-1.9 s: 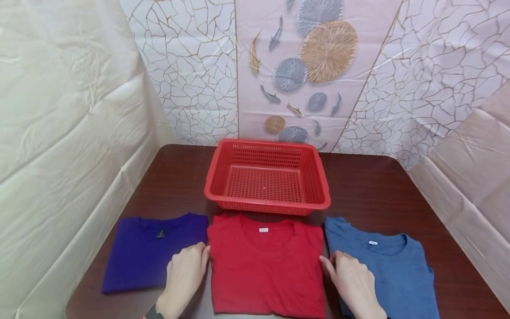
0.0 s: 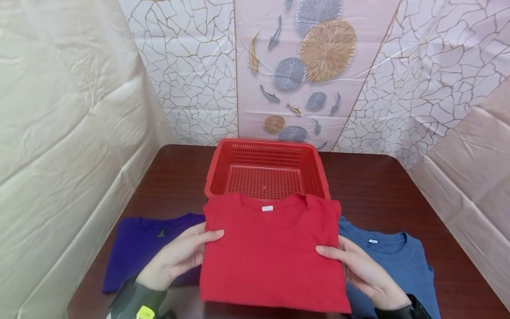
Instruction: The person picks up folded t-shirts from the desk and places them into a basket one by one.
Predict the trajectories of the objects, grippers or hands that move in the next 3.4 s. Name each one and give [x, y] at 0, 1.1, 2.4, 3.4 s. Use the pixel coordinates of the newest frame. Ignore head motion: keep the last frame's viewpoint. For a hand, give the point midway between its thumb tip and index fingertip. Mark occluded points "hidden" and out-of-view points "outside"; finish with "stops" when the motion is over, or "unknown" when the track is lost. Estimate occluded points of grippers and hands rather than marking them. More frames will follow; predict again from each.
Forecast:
red folded t-shirt: [273, 253] [272, 175] [264, 180] [264, 180]
left hand: [230, 228] [241, 159] [251, 194] [220, 206]
right hand: [321, 241] [313, 170] [290, 198] [247, 214]

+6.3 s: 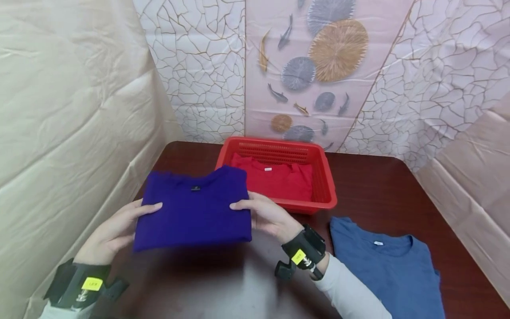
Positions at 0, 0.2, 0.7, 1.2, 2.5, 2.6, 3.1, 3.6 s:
purple folded t-shirt: [194, 210] [210, 198] [245, 180] [271, 169] [272, 181] stops
right hand: [235, 198] [248, 189] [281, 172] [302, 166] [293, 191] [293, 194] [302, 184] [347, 211]

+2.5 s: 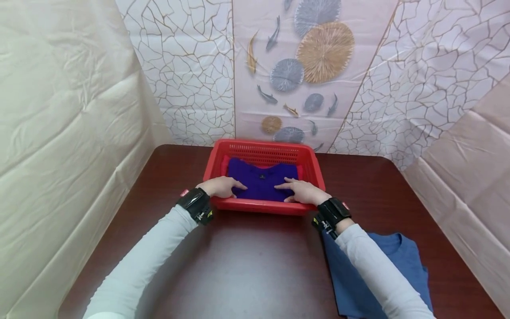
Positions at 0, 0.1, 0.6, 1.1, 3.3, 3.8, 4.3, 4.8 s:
blue folded t-shirt: [363, 279] [363, 279] [363, 279] [363, 279] [392, 256] [358, 216] [303, 182] [273, 172]
left hand: [247, 191] [245, 194] [251, 183] [304, 210] [350, 220] [316, 189] [268, 163] [246, 155]
right hand: [284, 192] [284, 195] [293, 185] [336, 212] unknown

